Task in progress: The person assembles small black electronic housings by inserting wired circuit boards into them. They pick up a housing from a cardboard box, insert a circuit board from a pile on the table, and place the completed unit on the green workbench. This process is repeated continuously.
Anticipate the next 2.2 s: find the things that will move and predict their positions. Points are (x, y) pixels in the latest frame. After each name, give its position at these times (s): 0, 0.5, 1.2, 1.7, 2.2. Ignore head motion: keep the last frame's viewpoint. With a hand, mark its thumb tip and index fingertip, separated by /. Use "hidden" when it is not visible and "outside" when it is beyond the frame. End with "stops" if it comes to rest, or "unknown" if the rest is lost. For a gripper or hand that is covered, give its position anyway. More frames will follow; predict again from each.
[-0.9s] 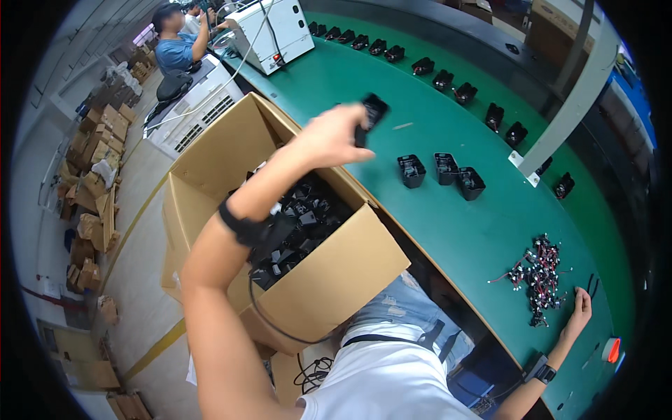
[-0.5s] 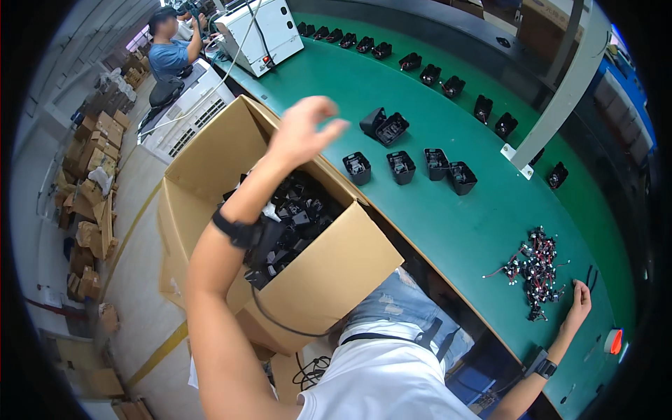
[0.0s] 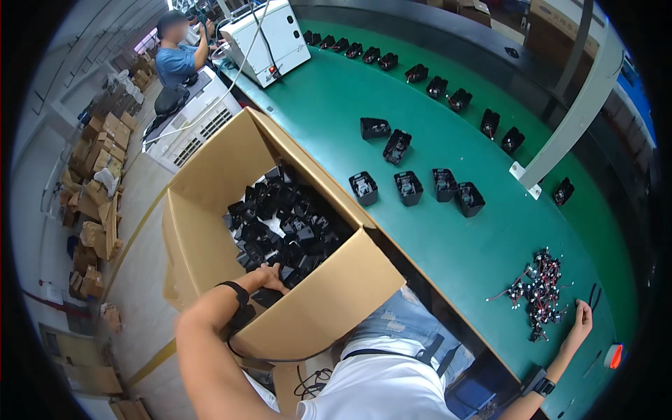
bunch of black plastic housings: hidden hidden hidden (276, 201) (400, 152)
left hand: (292, 296)/(276, 265) (300, 290)/(288, 261) (287, 265)/(280, 245) (268, 228)/(273, 202) (377, 159)/(387, 136)

